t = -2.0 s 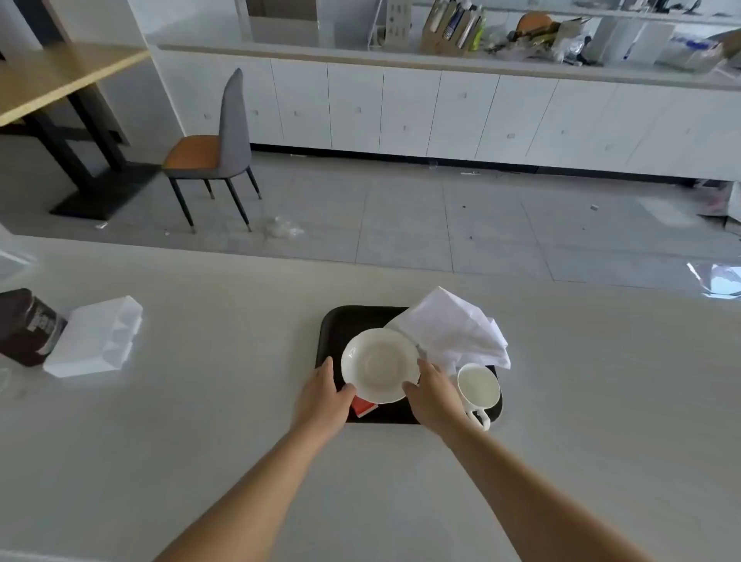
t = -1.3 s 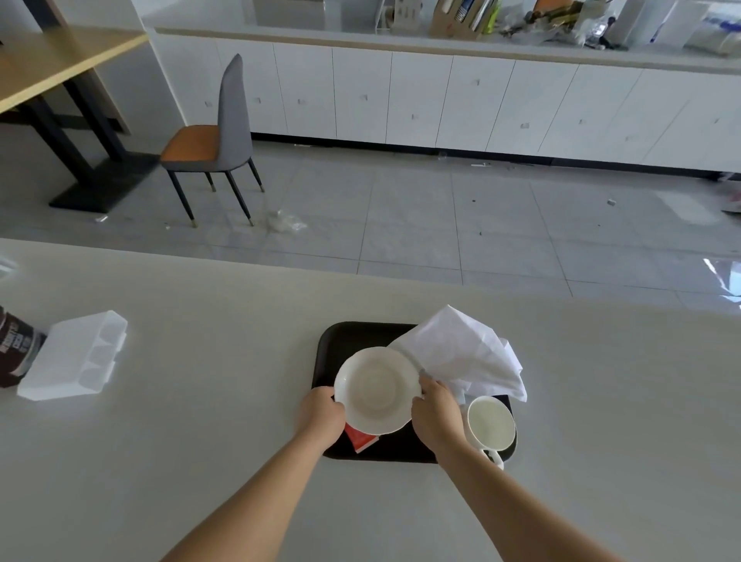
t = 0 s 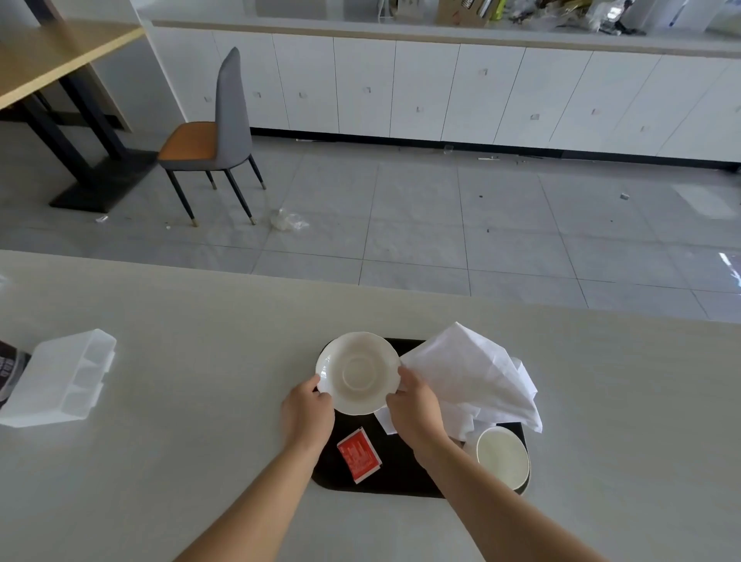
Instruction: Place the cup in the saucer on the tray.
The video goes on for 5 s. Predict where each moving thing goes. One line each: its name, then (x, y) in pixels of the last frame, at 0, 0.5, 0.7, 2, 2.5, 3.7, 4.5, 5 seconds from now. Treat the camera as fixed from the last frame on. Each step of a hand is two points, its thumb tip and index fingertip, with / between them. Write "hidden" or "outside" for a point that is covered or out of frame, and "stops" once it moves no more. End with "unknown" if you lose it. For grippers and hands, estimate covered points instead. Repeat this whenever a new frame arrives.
white cup: (501, 458) (501, 458) (501, 458) (417, 388) (368, 360) (359, 360) stops
left hand: (315, 404)/(335, 393) (325, 415)/(331, 402) (318, 448)/(307, 406) (324, 470)/(306, 420) (323, 472)/(306, 421) (324, 471)/(303, 422) (324, 471)/(304, 421) (332, 460)/(319, 423)
right hand: (399, 402)/(390, 365) (404, 392)/(407, 361) (496, 423)/(489, 409) (426, 424)/(431, 448) (375, 386)/(377, 401) (347, 386)/(355, 400) (355, 385)/(364, 400) (462, 424)/(460, 416)

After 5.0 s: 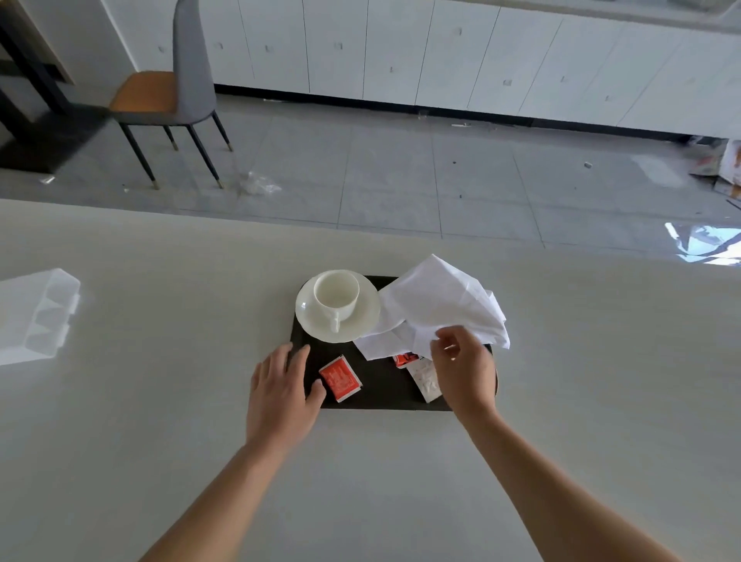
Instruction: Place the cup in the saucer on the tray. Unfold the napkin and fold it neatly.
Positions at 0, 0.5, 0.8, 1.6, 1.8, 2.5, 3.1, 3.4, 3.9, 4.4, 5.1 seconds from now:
white cloth napkin: (438, 306) (438, 306) (439, 314) (589, 314) (601, 341) (702, 370) (647, 405) (637, 398) (664, 360) (655, 377) (603, 387)
left hand: (316, 383)/(302, 351) (372, 399)/(343, 364) (372, 398)/(336, 364) (386, 396)/(353, 356) (504, 394)/(471, 348) (569, 350)/(571, 336) (526, 377)/(522, 392) (528, 374)/(536, 373) (561, 323)/(519, 300) (573, 370)/(571, 362) (535, 383)/(517, 354)
right hand: (439, 342)/(437, 336) (452, 323)/(483, 289) (483, 326)/(477, 326) (652, 309)/(652, 309) (672, 339)/(670, 334) outside (731, 413)/outside (678, 351)/(695, 378) (730, 329)/(717, 334) (728, 439)/(721, 433) (693, 418)/(675, 396)

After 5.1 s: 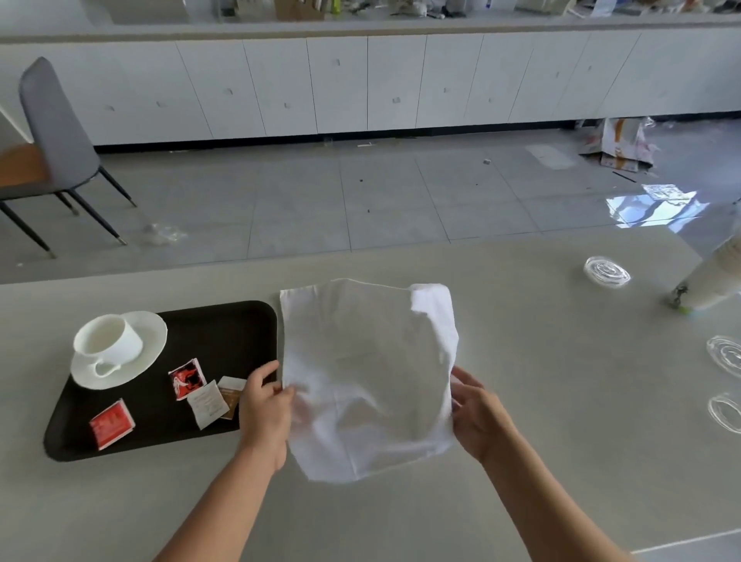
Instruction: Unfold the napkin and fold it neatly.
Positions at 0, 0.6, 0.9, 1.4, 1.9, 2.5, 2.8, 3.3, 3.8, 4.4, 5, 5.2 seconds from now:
white cloth napkin: (368, 377) (407, 414) (408, 402) (411, 415) (411, 415) (411, 415) (410, 426) (409, 454) (406, 428) (400, 408) stops
left hand: (292, 387)/(278, 362) (313, 466)/(288, 428) (292, 478)/(296, 441) (361, 451)/(342, 407) outside/(322, 514) outside/(325, 557) outside (298, 547)/(290, 559) (291, 400)/(290, 395) (290, 346)/(293, 346) (345, 393)/(337, 363) (350, 400)/(337, 370)
right hand: (439, 389)/(434, 371) (505, 450)/(501, 434) (454, 408)/(460, 372) (458, 400)/(466, 362) (509, 510)/(506, 491) outside/(532, 528) (546, 540)/(538, 534) (554, 510)/(563, 519) (511, 382)/(516, 389) (485, 335)/(494, 348) (469, 356)/(478, 334) (434, 404)/(448, 362)

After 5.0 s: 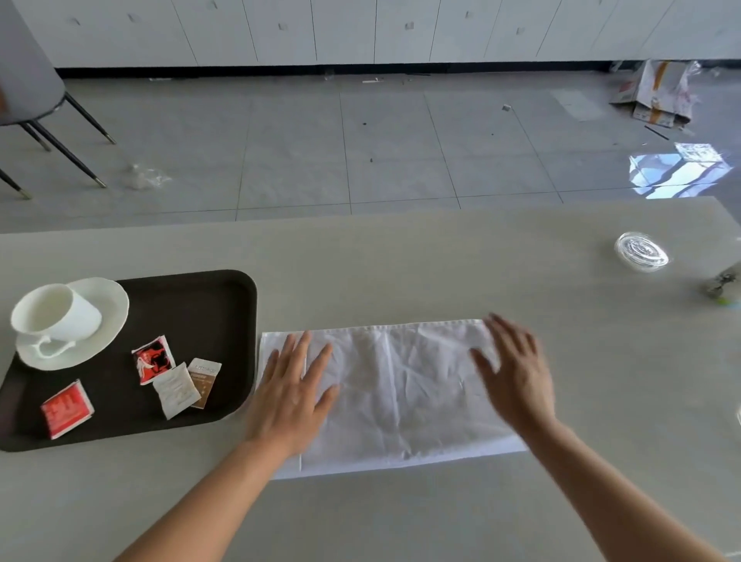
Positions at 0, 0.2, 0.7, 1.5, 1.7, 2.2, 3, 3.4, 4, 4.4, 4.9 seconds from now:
white cloth napkin: (391, 394) (391, 394) (391, 394) (391, 394) (403, 395) (410, 401) (454, 401) (469, 384) (481, 383) (475, 397) (475, 397)
left hand: (333, 385)/(325, 348) (338, 393)/(325, 355) (346, 399)/(334, 355) (288, 468)/(255, 452) (283, 470)/(261, 473) (288, 448)/(286, 445) (436, 428)/(454, 422) (546, 431)/(567, 431) (516, 427)/(518, 413) (468, 401)/(438, 347) (465, 402)/(435, 350)
right hand: (476, 349)/(489, 322) (433, 400)/(451, 351) (475, 417)/(504, 374) (478, 424)/(503, 377) (478, 425)/(503, 378) (404, 381)/(407, 356) (420, 339)/(424, 335) (510, 347)/(514, 346) (525, 361)/(529, 357) (506, 393)/(521, 350) (516, 415)/(532, 371)

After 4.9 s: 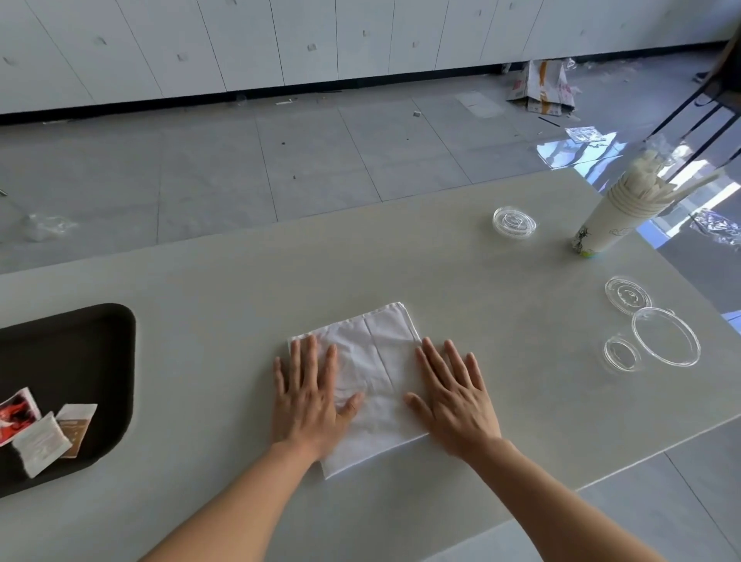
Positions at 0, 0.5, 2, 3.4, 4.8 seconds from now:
white cloth napkin: (366, 387) (366, 387) (348, 424) (339, 440) (331, 440)
left hand: (358, 391)/(330, 347) (374, 440)/(340, 387) (267, 489)/(281, 470) (276, 448)/(269, 455) (326, 466)/(293, 421)
right hand: (410, 393)/(424, 349) (426, 402)/(446, 372) (455, 464)/(427, 457) (400, 385)/(405, 390) (331, 446)/(332, 398)

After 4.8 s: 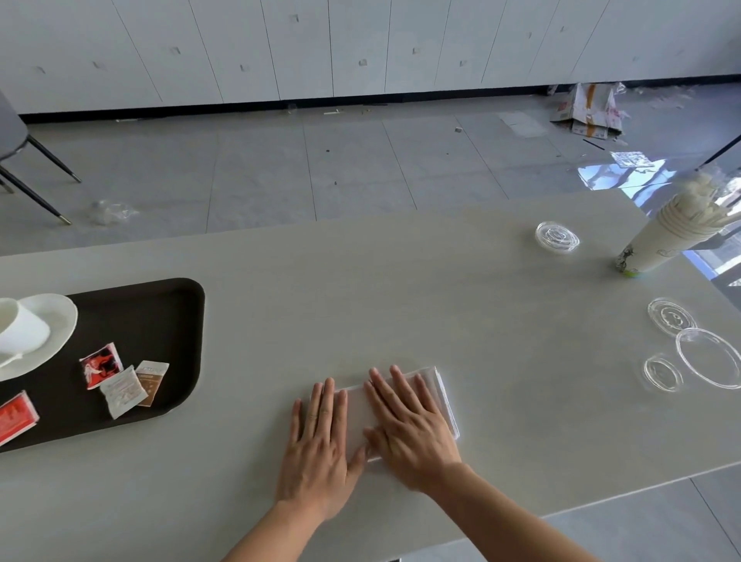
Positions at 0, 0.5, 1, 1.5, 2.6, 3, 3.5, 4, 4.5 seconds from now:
white cloth napkin: (376, 415) (376, 415) (376, 415) (372, 411) (394, 403) (408, 385) (409, 384) (408, 385) (419, 390)
left hand: (365, 442)/(337, 399) (366, 444)/(338, 400) (313, 451)/(287, 425) (321, 427)/(317, 447) (352, 409)/(353, 402) (417, 401)/(418, 397) (440, 408)/(435, 409) (437, 441)/(445, 410) (428, 405)/(416, 361)
right hand: (372, 425)/(374, 383) (408, 410)/(425, 365) (387, 415)/(395, 372) (361, 392)/(364, 367) (450, 403)/(439, 392) (447, 388)/(439, 396) (445, 395)/(432, 399) (437, 389)/(436, 399) (433, 408)/(439, 378)

